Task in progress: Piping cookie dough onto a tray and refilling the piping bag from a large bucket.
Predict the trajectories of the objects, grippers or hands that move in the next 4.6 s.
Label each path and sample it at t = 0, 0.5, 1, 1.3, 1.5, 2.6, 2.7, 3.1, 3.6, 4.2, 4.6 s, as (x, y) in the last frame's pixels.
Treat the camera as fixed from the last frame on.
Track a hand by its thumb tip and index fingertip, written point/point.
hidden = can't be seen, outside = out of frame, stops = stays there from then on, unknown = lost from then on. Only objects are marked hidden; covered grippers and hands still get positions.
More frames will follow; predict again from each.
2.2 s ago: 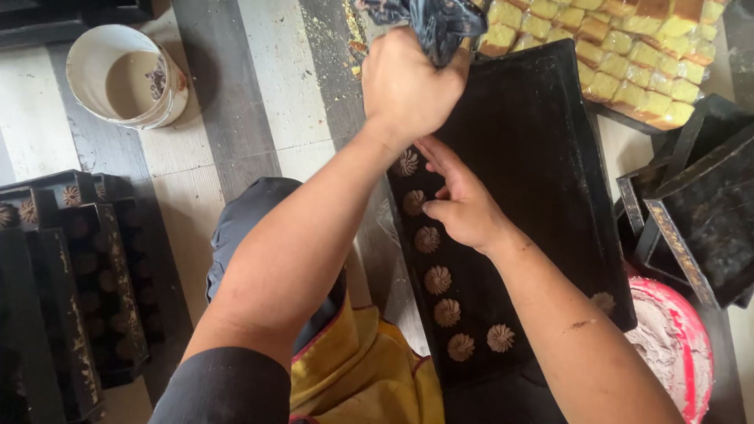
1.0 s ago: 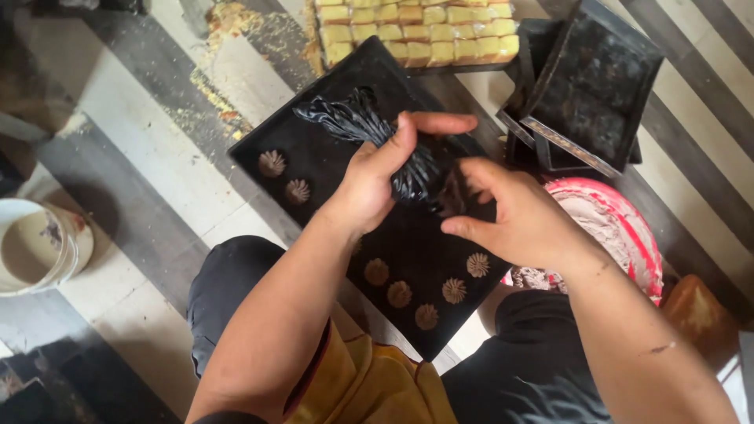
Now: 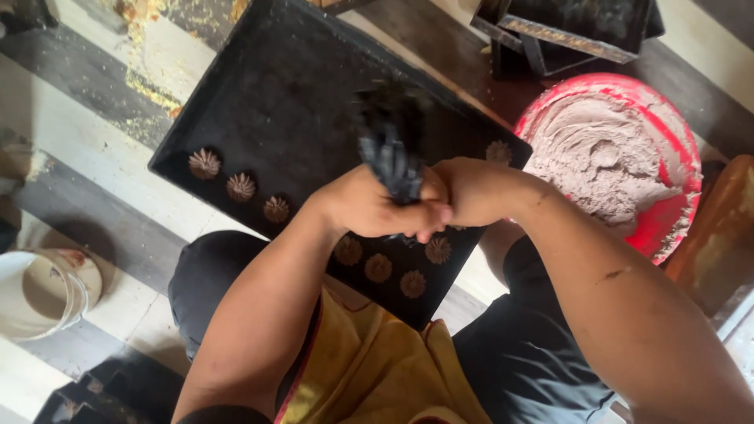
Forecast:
black plastic piping bag: (401, 177) (426, 195) (416, 198) (370, 176) (365, 163) (338, 146) (337, 137) (376, 126) (355, 122) (341, 108) (341, 96)
left hand: (441, 219)/(433, 231) (447, 234)/(438, 232) (446, 210)/(439, 207) (423, 198)/(400, 205) (409, 190)/(388, 193) (382, 162)/(359, 172) (375, 162)/(346, 165) (391, 153)/(386, 147) (383, 132)/(381, 125) (363, 131)/(350, 123) (350, 110)/(343, 118)
right hand: (423, 230)/(421, 225) (439, 216)/(437, 213) (425, 197)/(430, 204) (420, 196)/(420, 197) (408, 196)/(408, 190) (388, 185)/(377, 170) (376, 180)/(375, 171) (383, 168)/(386, 167) (394, 156)/(388, 159) (370, 164)/(358, 165) (370, 164)/(355, 164)

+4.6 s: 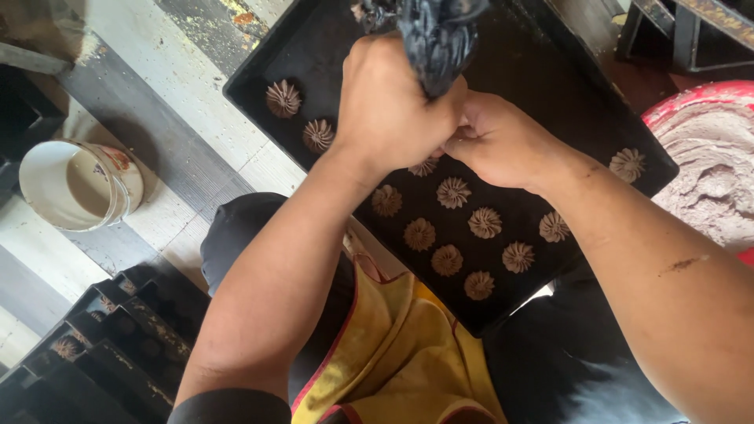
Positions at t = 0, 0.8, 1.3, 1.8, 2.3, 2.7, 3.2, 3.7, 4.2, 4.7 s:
black plastic piping bag: (436, 57) (304, 23) (305, 53) (364, 53) (365, 42) (339, 36) (367, 24) outside (580, 119) (616, 168)
left hand: (446, 77)/(435, 85) (333, 8)/(366, 1) (350, 55)/(365, 98) (382, 102)/(365, 101) (380, 75)/(370, 80) (358, 73)/(341, 66) (357, 60)/(338, 62) (425, 8)/outside (689, 154)/(673, 172) (705, 227)/(650, 229)
right hand: (442, 142)/(426, 137) (367, 107)/(360, 52) (381, 120)/(392, 102) (380, 113)/(380, 109) (378, 92)/(368, 87) (354, 92)/(348, 89) (360, 96)/(362, 103) (404, 99)/(407, 47) (615, 209)/(603, 191) (626, 236)/(601, 221)

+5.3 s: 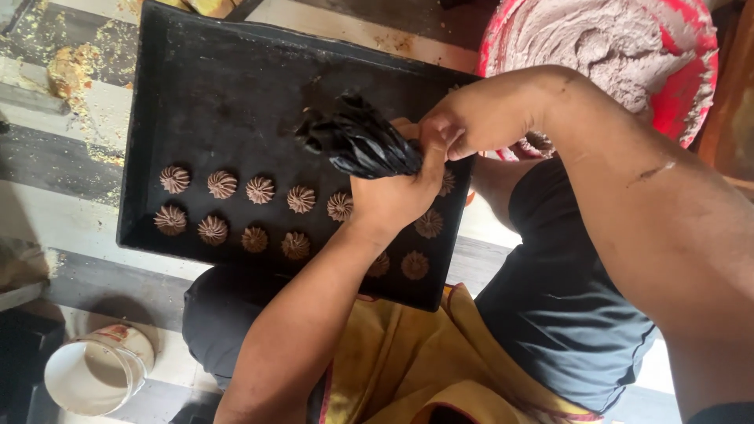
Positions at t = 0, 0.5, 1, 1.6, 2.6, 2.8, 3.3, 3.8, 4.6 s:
black plastic piping bag: (383, 153) (376, 104) (399, 94) (382, 68) (391, 29) (367, 36) (356, 41) (334, 56) (337, 78)
left hand: (439, 127)/(436, 145) (446, 115)/(418, 135) (469, 118)/(439, 120) (440, 70)/(425, 83) (451, 47)/(434, 59) (428, 63)/(403, 64) (402, 50)/(397, 60) (388, 83)/(366, 97) (386, 93)/(379, 93)
right hand: (448, 161)/(433, 158) (447, 126)/(453, 121) (463, 120)/(426, 105) (452, 92)/(419, 88) (444, 93)/(427, 77) (420, 98)/(409, 70) (403, 97)/(386, 80) (386, 112)/(375, 96) (385, 111)/(364, 98)

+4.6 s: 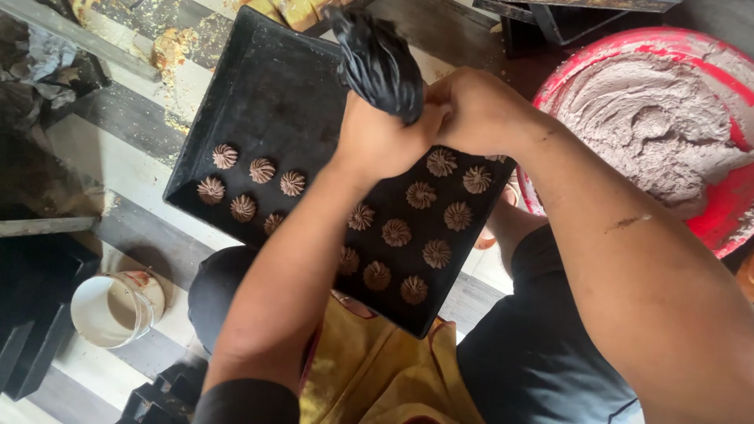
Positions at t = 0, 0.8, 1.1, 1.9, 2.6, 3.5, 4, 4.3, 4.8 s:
black plastic piping bag: (394, 88) (390, 131) (374, 112) (361, 159) (388, 23) (395, 0) (401, 5) (399, 8) (377, 23)
left hand: (435, 109)/(427, 109) (420, 144)/(424, 140) (410, 125)/(418, 94) (435, 141)/(434, 89) (406, 93)/(436, 121) (409, 64)/(409, 85) (401, 72)/(397, 81) (404, 58)/(394, 76) (394, 94)/(397, 101)
right hand: (432, 125)/(416, 110) (422, 158)/(419, 153) (426, 115)/(406, 96) (375, 174)/(373, 130) outside outside outside outside outside

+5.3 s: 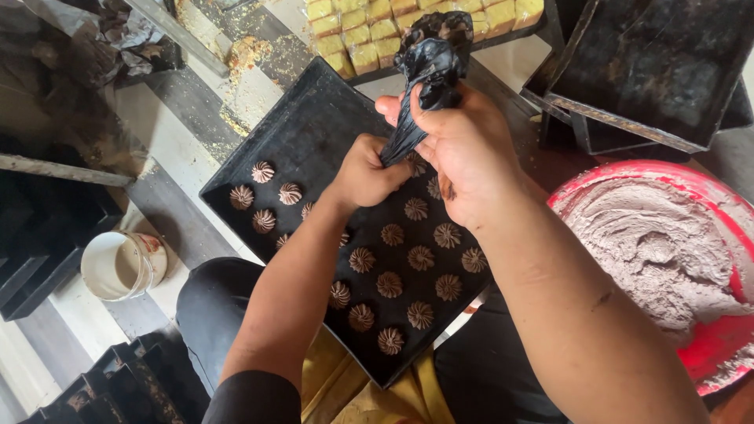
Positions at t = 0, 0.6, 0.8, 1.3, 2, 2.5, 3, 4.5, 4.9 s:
black plastic piping bag: (410, 124) (403, 121) (389, 142) (377, 152) (390, 128) (406, 107) (406, 104) (392, 113) (358, 139)
left hand: (409, 168)/(401, 176) (409, 158)/(407, 162) (392, 188)/(398, 189) (391, 195)/(395, 194) (399, 155)/(398, 152) (419, 119)/(425, 116) (425, 109)/(413, 110) (381, 132)/(377, 143) (368, 162)/(362, 167)
right hand: (417, 91)/(403, 92) (416, 81)/(404, 80) (396, 106)/(385, 106) (356, 160)/(346, 150) (346, 125)/(345, 120) (363, 107)/(376, 110) (370, 103)/(392, 119) (344, 114)/(353, 126) (308, 152)/(310, 151)

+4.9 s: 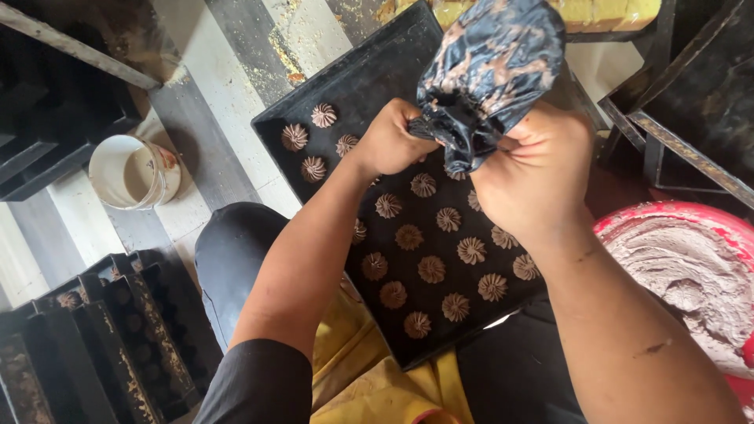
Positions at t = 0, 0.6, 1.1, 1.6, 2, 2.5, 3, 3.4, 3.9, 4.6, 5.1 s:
black plastic piping bag: (465, 118) (455, 118) (544, 99) outside outside outside outside outside outside outside outside
left hand: (441, 144)/(434, 146) (445, 130)/(433, 132) (467, 155)/(465, 156) (421, 332)/(625, 386) outside outside outside outside outside outside outside
right hand: (450, 118)/(453, 117) (438, 119)/(444, 123) (552, 86)/(556, 86) outside outside outside outside outside outside outside outside

